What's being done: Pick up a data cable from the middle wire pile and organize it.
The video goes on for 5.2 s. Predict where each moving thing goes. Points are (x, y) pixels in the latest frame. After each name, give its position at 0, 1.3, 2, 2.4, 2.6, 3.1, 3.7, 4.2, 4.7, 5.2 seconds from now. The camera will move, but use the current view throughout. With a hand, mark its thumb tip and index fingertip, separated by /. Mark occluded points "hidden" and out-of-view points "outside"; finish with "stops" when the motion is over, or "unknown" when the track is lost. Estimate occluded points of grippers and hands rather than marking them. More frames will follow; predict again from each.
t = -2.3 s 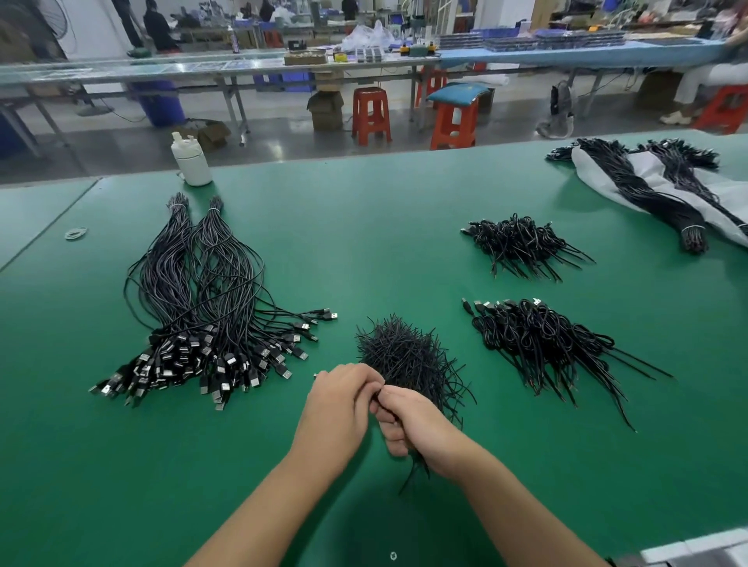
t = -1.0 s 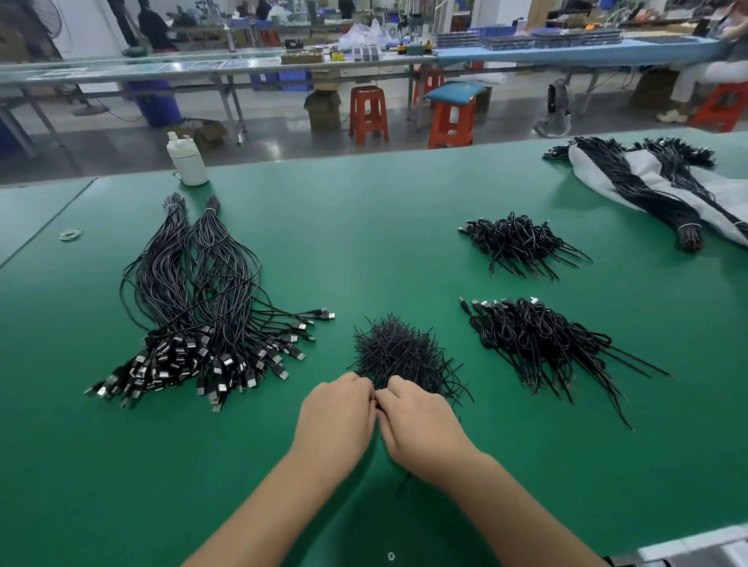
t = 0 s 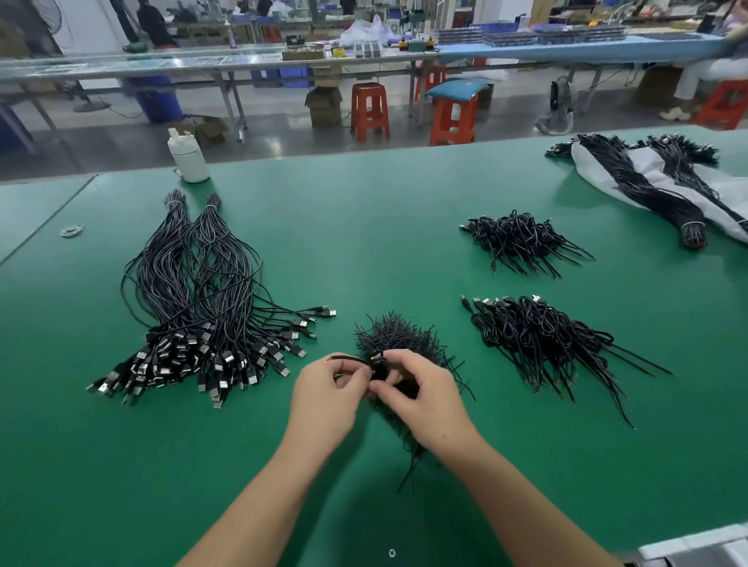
black USB data cable: (380, 368) (381, 387) (380, 391) (380, 372) (376, 383) (390, 385) (384, 382) (443, 334) (496, 310) (501, 306)
left hand: (365, 373)/(371, 375) (370, 389)/(367, 393) (367, 392)/(364, 391) (360, 380)/(359, 383) (364, 383)/(364, 384) (375, 383)/(375, 385) (369, 376)/(371, 382) (342, 368)/(342, 355) (313, 378)/(315, 367) (313, 379)/(315, 372)
right hand: (373, 381)/(373, 361) (382, 375)/(378, 359) (378, 370)/(374, 368) (372, 385)/(362, 374) (374, 376)/(380, 392) (388, 369)/(379, 369) (386, 368)/(403, 389) (437, 327)/(447, 349) (509, 310)/(510, 313) (484, 333)/(485, 329)

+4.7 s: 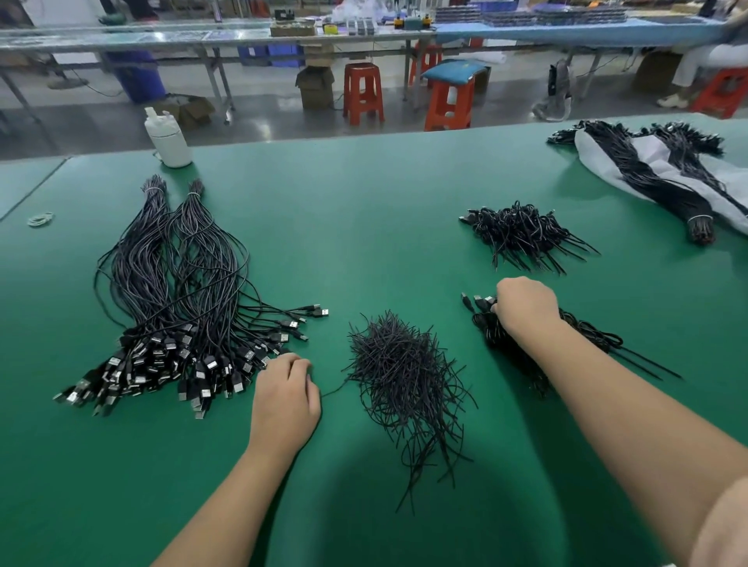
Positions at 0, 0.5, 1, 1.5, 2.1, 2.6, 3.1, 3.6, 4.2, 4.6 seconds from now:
black USB data cable: hidden hidden hidden hidden (274, 322) (380, 425) (367, 333) (359, 365) (346, 413) (333, 420)
left hand: (304, 384)/(306, 372) (304, 385)/(306, 378) (304, 385)/(305, 378) (307, 363)/(309, 358) (287, 329)/(287, 329) (385, 418)/(378, 413) (358, 316)/(374, 309) (370, 352)/(406, 347) (357, 426)/(356, 469) (340, 436)/(324, 458)
right hand: (513, 310)/(515, 314) (486, 335)/(487, 330) (466, 340)/(459, 337) (460, 349)/(454, 351) (461, 350)/(454, 353) (470, 328)/(467, 358) (375, 338)/(368, 378) (361, 371)/(367, 412) (341, 404)/(359, 435) (340, 405)/(350, 434)

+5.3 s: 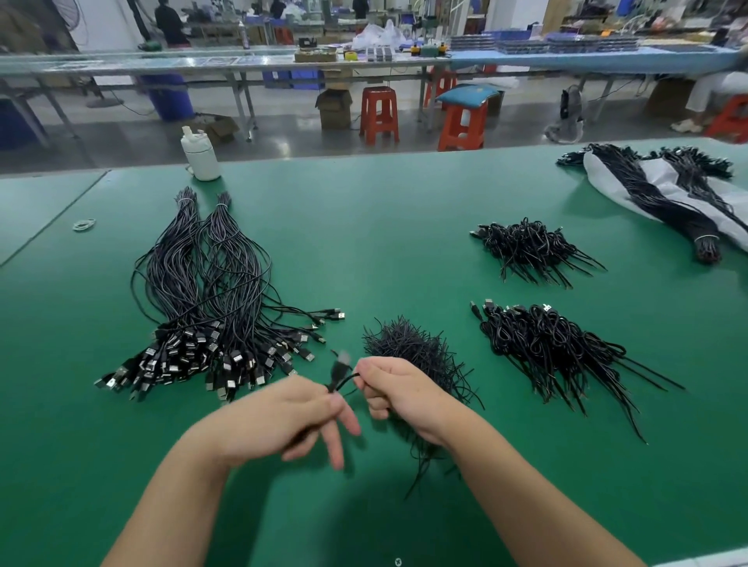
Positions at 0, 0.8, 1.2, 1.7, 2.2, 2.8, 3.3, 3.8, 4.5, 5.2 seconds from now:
black USB data cable: (340, 383) (338, 357) (344, 363) (350, 371) (363, 373) (357, 370) (375, 362) (393, 357) (378, 369) (379, 385)
thin black twist tie: (349, 393) (349, 393) (349, 393) (349, 393) (349, 393) (349, 393) (349, 393) (353, 400) (373, 382) (375, 383)
left hand: (346, 399)/(352, 432) (342, 363)/(362, 375) (333, 328)/(358, 332) (349, 333)/(376, 344) (361, 355)/(380, 381) (366, 361)/(354, 375) (350, 344)/(355, 363) (337, 395)/(332, 402) (374, 386)/(379, 389) (368, 372)/(372, 376)
right hand: (355, 363)/(360, 390) (360, 338)/(366, 365) (350, 370)/(359, 398) (346, 401)/(364, 334) (356, 388)/(352, 345) (360, 378)/(357, 373) (377, 366)/(375, 388) (393, 361)/(390, 387) (380, 369)/(386, 392) (371, 390)/(385, 406)

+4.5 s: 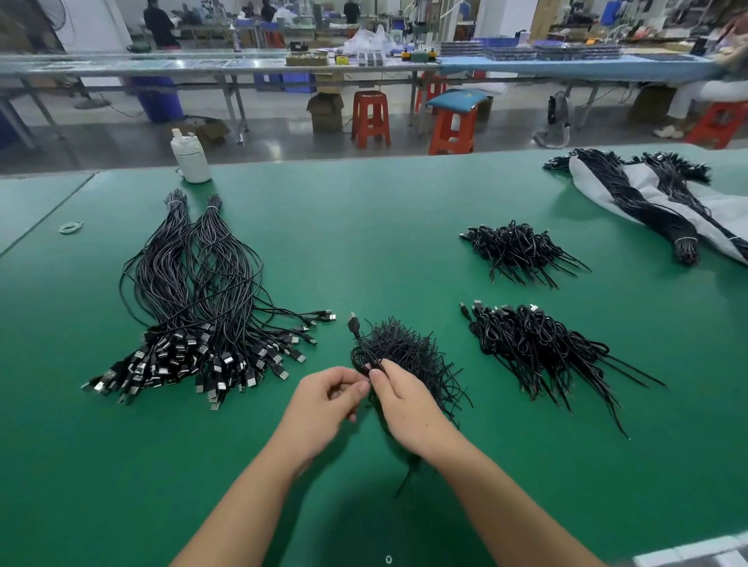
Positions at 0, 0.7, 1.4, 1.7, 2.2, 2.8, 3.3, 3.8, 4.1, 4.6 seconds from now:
black USB data cable: (368, 368) (369, 384) (360, 401) (359, 403) (366, 404) (357, 378) (365, 372) (363, 366) (362, 367) (369, 376)
thin black twist tie: (363, 381) (366, 382) (363, 392) (365, 396) (365, 399) (350, 366) (357, 369) (350, 360) (357, 366) (361, 363)
left hand: (364, 386)/(370, 388) (358, 371)/(363, 375) (363, 382)/(351, 389) (368, 371)/(363, 400) (361, 398)/(365, 401) (348, 370)/(351, 373) (351, 369)/(350, 372) (345, 361)/(347, 366) stops
right hand: (371, 368)/(376, 391) (362, 389)/(376, 405) (357, 404)/(370, 404) (359, 405)/(376, 412) (357, 406)/(375, 403) (383, 379)/(358, 358) (357, 366)/(364, 344) (367, 374)/(348, 358) (362, 366)/(357, 370) (371, 352)/(356, 348)

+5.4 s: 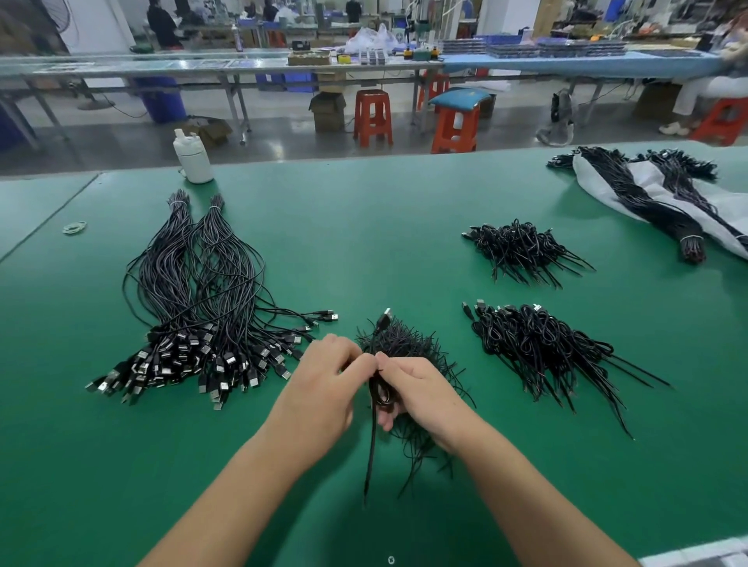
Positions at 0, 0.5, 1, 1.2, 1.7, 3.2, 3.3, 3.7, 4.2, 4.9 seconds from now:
black USB data cable: (381, 383) (385, 388) (446, 332) (491, 319) (501, 318) hidden hidden hidden hidden hidden
black USB data cable: hidden hidden hidden hidden hidden (285, 320) (282, 327) (293, 350) (375, 373) (363, 355)
left hand: (336, 377)/(365, 366) (348, 376)/(368, 373) (311, 377)/(321, 359) (284, 400)/(292, 383) (283, 395)/(289, 383) (294, 318)/(298, 319) (289, 325)/(291, 326) (314, 364)/(321, 365) (382, 378)/(387, 382) (366, 334)/(399, 332)
right hand: (373, 353)/(372, 395) (380, 377)/(367, 396) (442, 332)/(440, 335) (485, 308)/(491, 320) (488, 322)/(511, 308) (461, 354)/(461, 373) (459, 354)/(460, 373) (461, 353)/(460, 371) (421, 338)/(408, 337) (369, 360)/(364, 388)

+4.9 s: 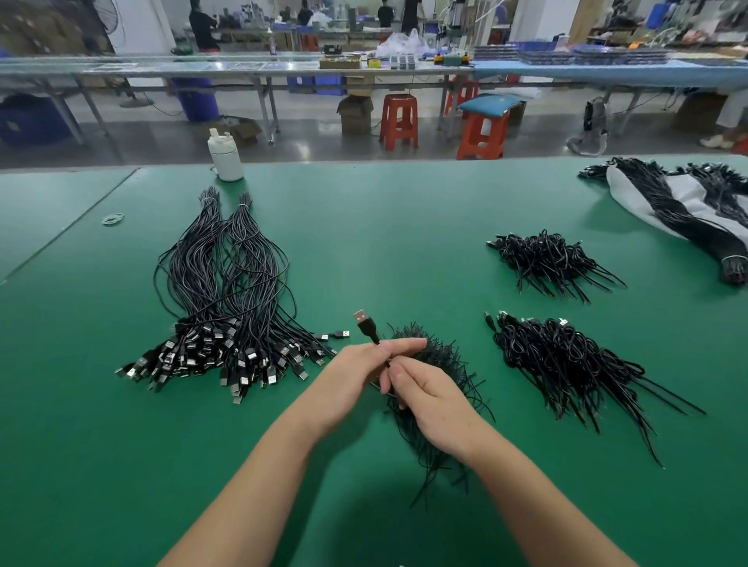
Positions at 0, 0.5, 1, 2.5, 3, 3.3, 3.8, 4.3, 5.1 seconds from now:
black USB data cable: (385, 360) (343, 370) (341, 373) (354, 375) (353, 389) (364, 396) (373, 390) (375, 382) (390, 376)
left hand: (389, 339)/(422, 339) (341, 301)/(373, 325) (319, 329)/(351, 324) (346, 379)/(355, 396) (349, 350)/(375, 358) (378, 363)/(402, 378) (372, 369)/(388, 396) (379, 367)/(374, 375) (403, 365)/(397, 375)
right hand: (390, 366)/(385, 394) (374, 380)/(382, 412) (355, 391)/(364, 423) (372, 371)/(377, 397) (349, 412)/(343, 395) (350, 417)/(356, 370) (365, 404)/(361, 370) (381, 391)/(381, 390) (396, 384)/(389, 386)

